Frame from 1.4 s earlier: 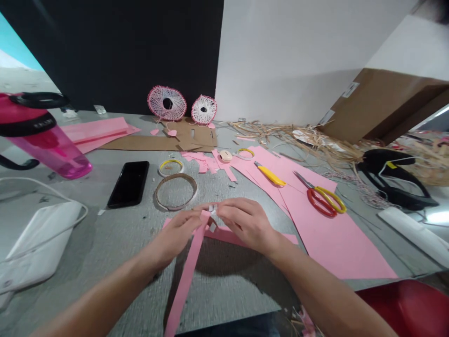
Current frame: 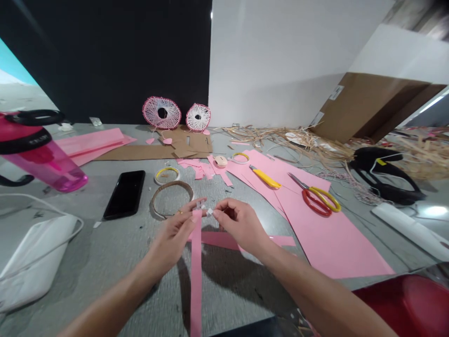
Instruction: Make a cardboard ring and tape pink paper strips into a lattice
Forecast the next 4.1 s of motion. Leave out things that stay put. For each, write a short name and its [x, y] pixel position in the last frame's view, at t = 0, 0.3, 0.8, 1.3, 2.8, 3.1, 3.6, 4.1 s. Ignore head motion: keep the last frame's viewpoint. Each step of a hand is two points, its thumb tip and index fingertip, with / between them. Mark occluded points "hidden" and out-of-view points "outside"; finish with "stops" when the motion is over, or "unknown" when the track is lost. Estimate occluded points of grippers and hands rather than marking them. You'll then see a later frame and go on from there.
pink paper strip: [196, 276] [200, 274] [201, 287] [214, 277] [216, 277] [222, 266] [239, 212] [247, 201]
small white tape pieces: [207, 210] hidden hidden hidden hidden hidden [169, 186] hidden
left hand: [202, 214]/[213, 216] [203, 215]/[213, 219] [211, 224]/[212, 246] [211, 224]/[218, 236] [204, 225]/[208, 236] [199, 216]/[207, 219] [162, 191]/[177, 189] unknown
right hand: [213, 214]/[214, 217] [218, 212]/[219, 215] [211, 225]/[216, 230] [213, 226]/[216, 230] [209, 223]/[212, 229] [221, 206]/[221, 208] [254, 166]/[249, 170] [217, 222]/[218, 219]

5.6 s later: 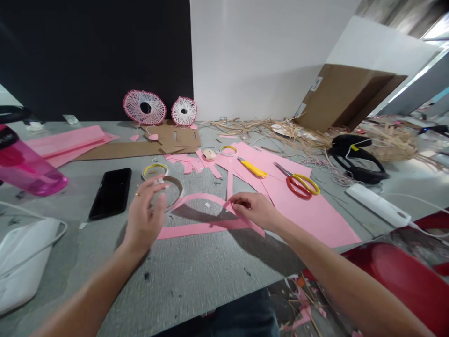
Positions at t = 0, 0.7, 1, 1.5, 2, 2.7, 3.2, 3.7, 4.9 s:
pink paper strip: [214, 198] [219, 224] [219, 228] [217, 241] stops
small white tape pieces: [159, 181] [163, 187] [165, 189] [168, 193] [172, 195] [161, 194] [163, 193] [164, 191] [158, 195]
left hand: [165, 196]/[174, 189] [192, 210]/[205, 185] [190, 206]/[207, 186] [178, 222]/[194, 186] [188, 230]/[209, 213] [183, 222]/[195, 206] [179, 212]/[186, 192] [177, 213]/[187, 197] [174, 215]/[184, 198]
right hand: [235, 205]/[229, 206] [231, 222]/[219, 220] [231, 227]/[218, 218] [247, 193]/[246, 192] [211, 172]/[209, 173] [159, 160]/[154, 163] [232, 180]/[228, 180] [204, 181]/[199, 183] [164, 163]/[156, 160]

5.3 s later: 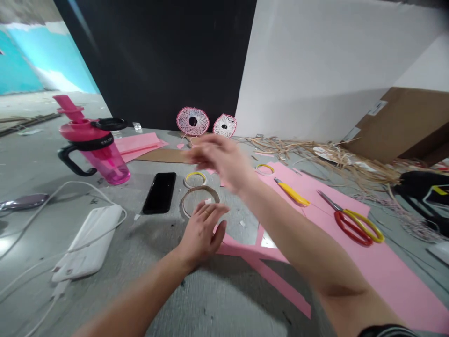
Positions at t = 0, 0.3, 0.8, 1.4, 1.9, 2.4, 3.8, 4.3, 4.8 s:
pink paper strip: [256, 264] [256, 264] [256, 264] [256, 264] [256, 264] [256, 264] [248, 267] [244, 263] [236, 261]
small white tape pieces: [208, 201] hidden hidden hidden hidden hidden [209, 186] [208, 188] [218, 193]
left hand: [222, 220]/[232, 211] [239, 255]/[256, 237] [249, 284]/[267, 262] [223, 229]/[233, 207] [223, 230]/[235, 209] [225, 233]/[239, 214] [206, 196]/[213, 186] [194, 188]/[211, 184] [205, 194]/[219, 188]
right hand: [199, 149]/[194, 148] [211, 179]/[206, 181] [205, 208]/[199, 207] [215, 165]/[212, 167] [219, 169]/[219, 168] [203, 171]/[197, 170] [220, 215]/[219, 223] [226, 209]/[233, 222] [225, 195]/[222, 201]

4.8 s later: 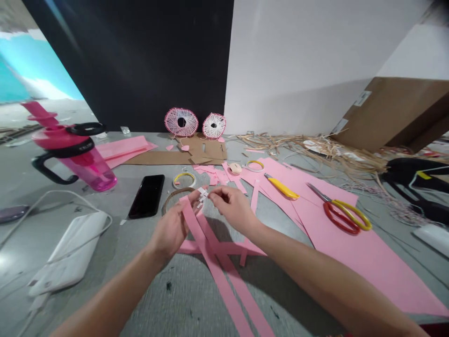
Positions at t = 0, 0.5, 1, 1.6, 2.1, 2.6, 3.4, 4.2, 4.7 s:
pink paper strip: [213, 265] [214, 265] [206, 270] [210, 272] [205, 274] [204, 275] [207, 279] [213, 256] [252, 215]
small white tape pieces: [203, 196] [209, 197] hidden hidden hidden hidden hidden [200, 192] [193, 190]
left hand: [189, 197]/[204, 190] [196, 204]/[209, 196] [202, 209]/[215, 212] [207, 214]/[212, 227] [208, 216]/[209, 229] [211, 215]/[217, 225] [205, 214]/[219, 205] [195, 202]/[209, 196] [174, 190]/[190, 182]
right hand: [209, 197]/[207, 203] [212, 197]/[215, 201] [210, 210]/[211, 213] [209, 213]/[212, 218] [209, 214]/[211, 219] [208, 214]/[213, 220] [205, 216]/[211, 216] [233, 192]/[231, 196] [268, 174]/[263, 175]

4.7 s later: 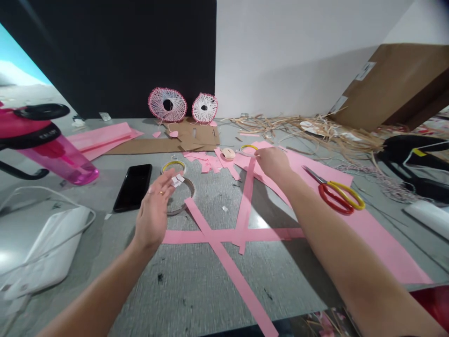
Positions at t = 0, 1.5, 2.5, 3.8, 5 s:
pink paper strip: [224, 259] [199, 257] [208, 254] [176, 267] [179, 256]
left hand: [154, 181]/[174, 170] [180, 189]/[189, 185] [183, 190]/[194, 185] [194, 198]/[199, 199] [196, 207]/[210, 210]
right hand: [261, 158]/[256, 160] [186, 200]/[187, 206] [197, 190]/[201, 194] [198, 201]/[192, 206] [199, 215]/[197, 216]

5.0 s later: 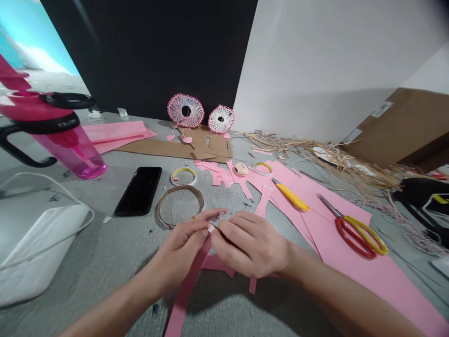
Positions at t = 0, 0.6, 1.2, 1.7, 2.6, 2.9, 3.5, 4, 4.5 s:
pink paper strip: [188, 286] [168, 300] [156, 310] [150, 314] [162, 312] outside [279, 232] [289, 238] [289, 238]
pink paper strip: hidden hidden hidden hidden hidden hidden [246, 271] [250, 273] [257, 276]
left hand: [212, 226]/[227, 232] [209, 229]/[224, 240] [209, 228]/[227, 239] [210, 227]/[225, 238] [206, 219]/[219, 230] [207, 224]/[215, 238] [170, 194]/[190, 194] [152, 180]/[174, 182] [159, 184]/[178, 184]
right hand: [219, 239]/[215, 238] [218, 243]/[212, 242] [216, 244]/[211, 241] [216, 245]/[210, 239] [222, 228]/[215, 228] [210, 227]/[212, 238] [290, 178]/[285, 183] [193, 267]/[196, 252] [200, 261]/[198, 255]

